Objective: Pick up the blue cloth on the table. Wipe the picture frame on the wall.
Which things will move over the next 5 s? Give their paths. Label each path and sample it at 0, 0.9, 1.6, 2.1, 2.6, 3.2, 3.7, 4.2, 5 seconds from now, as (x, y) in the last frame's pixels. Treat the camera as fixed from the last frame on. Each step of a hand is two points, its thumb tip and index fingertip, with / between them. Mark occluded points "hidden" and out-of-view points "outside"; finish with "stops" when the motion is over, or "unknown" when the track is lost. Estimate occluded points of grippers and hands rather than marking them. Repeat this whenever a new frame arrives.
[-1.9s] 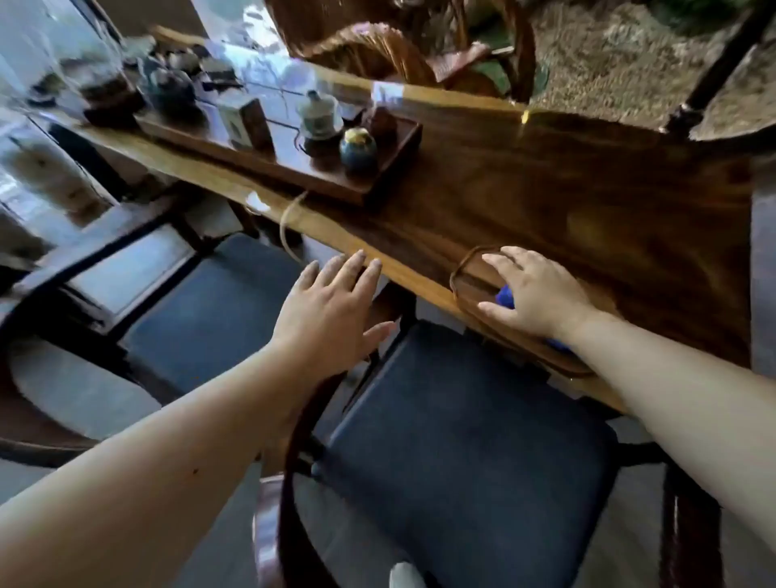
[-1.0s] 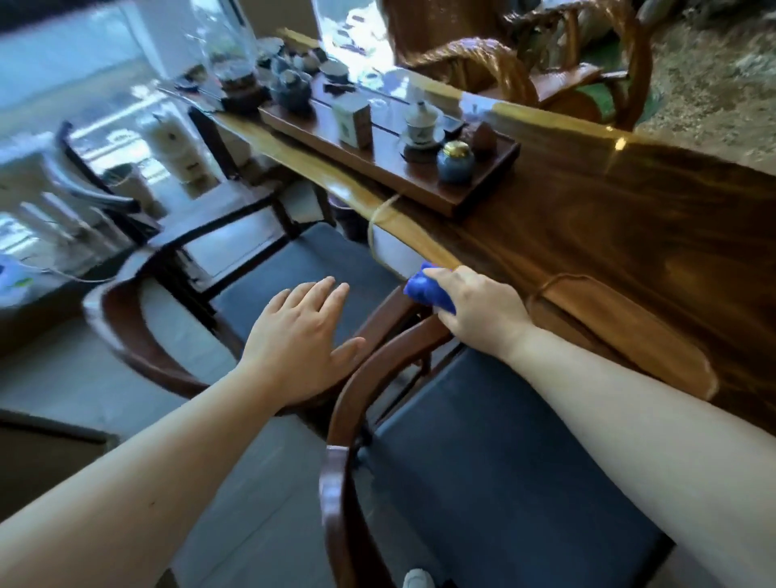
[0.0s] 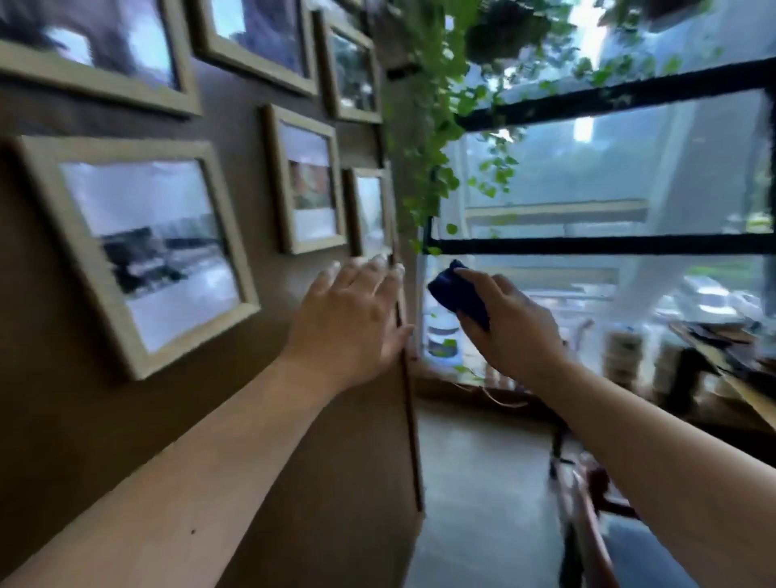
blue cloth: (460, 295) (115, 193) (192, 196) (131, 232) (157, 266) (169, 316) (213, 304) (227, 256) outside
left hand: (410, 326)/(396, 262) (116, 238)/(55, 110) (120, 235)/(38, 129) (118, 261)/(29, 119) (125, 266)/(31, 120) (124, 270)/(35, 126) (125, 270)/(57, 134) (121, 252)/(59, 118) outside
right hand: (458, 310)/(459, 269) (106, 223)/(100, 158) (194, 221)/(189, 178) (130, 266)/(115, 212) (157, 301)/(141, 249) (178, 356)/(156, 305) (227, 335)/(203, 303) (234, 281)/(221, 243) outside

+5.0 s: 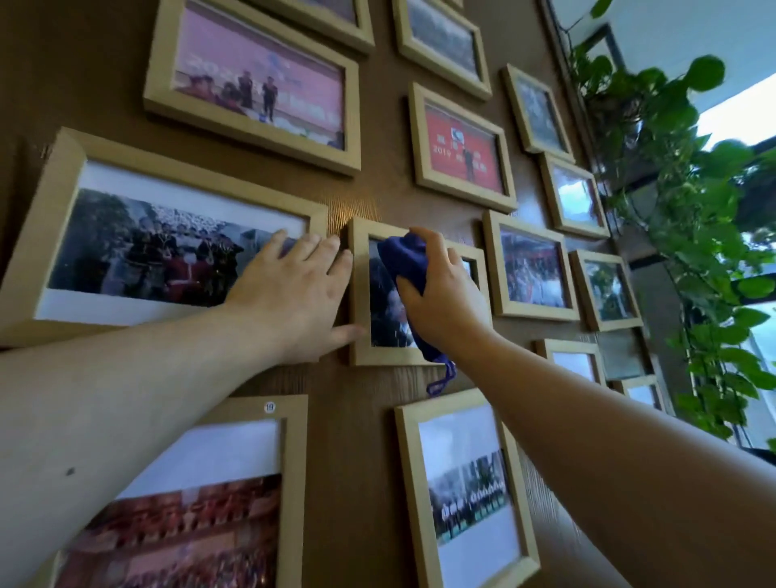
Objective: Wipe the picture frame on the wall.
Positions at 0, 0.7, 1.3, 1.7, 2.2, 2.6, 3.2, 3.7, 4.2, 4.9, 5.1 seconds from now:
blue cloth: (406, 268) (459, 276) (445, 293) (390, 321) (464, 329) (476, 308) (377, 268) (250, 239) (119, 208) (93, 251) (214, 271)
left hand: (371, 322)/(352, 237) (390, 335)/(370, 243) (393, 350)/(368, 244) (396, 349)/(368, 246) (396, 353)/(366, 247) (408, 343)/(374, 248) (203, 295)/(159, 191) (104, 324)/(54, 196) (98, 322)/(49, 205) (97, 336)/(46, 200) (100, 340)/(46, 200)
right hand: (402, 277)/(412, 229) (460, 292)/(463, 262) (445, 311)/(445, 285) (400, 349)/(384, 318) (476, 358)/(459, 328) (483, 332)/(468, 300) (379, 301)/(371, 253) (246, 257)/(245, 211) (117, 246)/(117, 191) (86, 291)/(88, 240) (223, 304)/(211, 265)

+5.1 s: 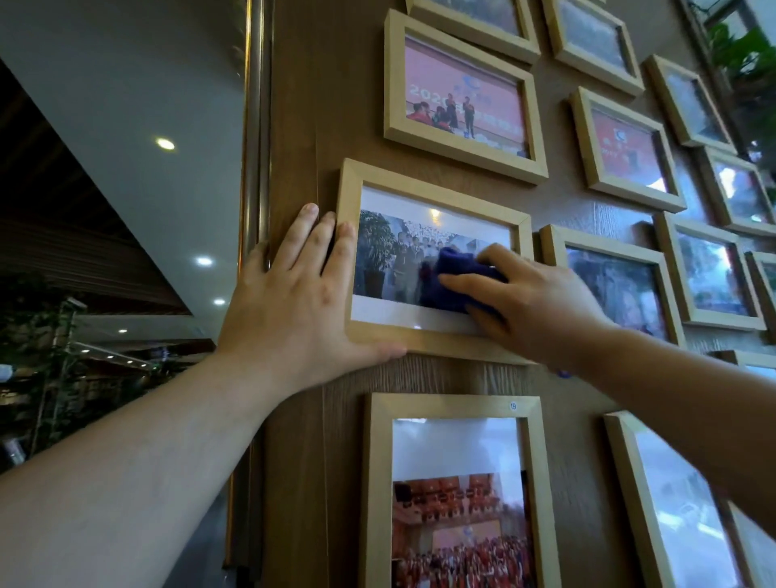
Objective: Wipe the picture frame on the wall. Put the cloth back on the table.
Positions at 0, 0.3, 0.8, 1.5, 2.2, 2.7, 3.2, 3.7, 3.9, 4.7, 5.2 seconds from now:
blue cloth: (457, 279) (421, 297) (493, 308) (430, 454) (449, 500) (446, 564) outside outside outside outside outside
left hand: (413, 339)/(344, 220) (416, 338)/(344, 219) (412, 339)/(344, 229) (388, 448)/(375, 381) (385, 451)/(373, 383) (383, 453)/(373, 384) (386, 454)/(372, 383) (383, 454)/(373, 385) (385, 456)/(375, 384) outside/(655, 560) outside
right hand: (468, 309)/(451, 273) (425, 330)/(406, 287) (505, 338)/(479, 305) (435, 494)/(421, 441) (458, 547)/(443, 486) outside/(437, 554) outside outside outside outside outside

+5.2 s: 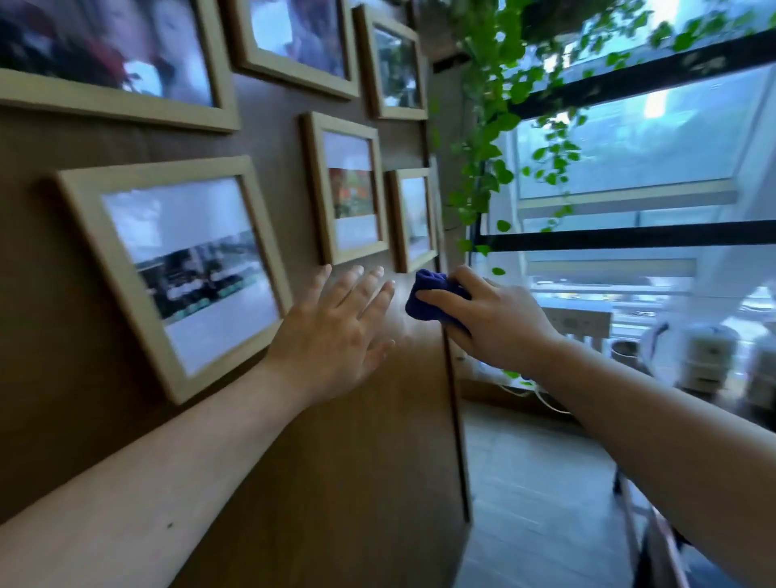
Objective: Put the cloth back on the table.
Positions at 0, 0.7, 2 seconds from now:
blue cloth: (435, 299) outside hidden
left hand: (391, 337)/(383, 282) (701, 460)/(712, 389) unknown
right hand: (442, 320)/(426, 292) outside unknown

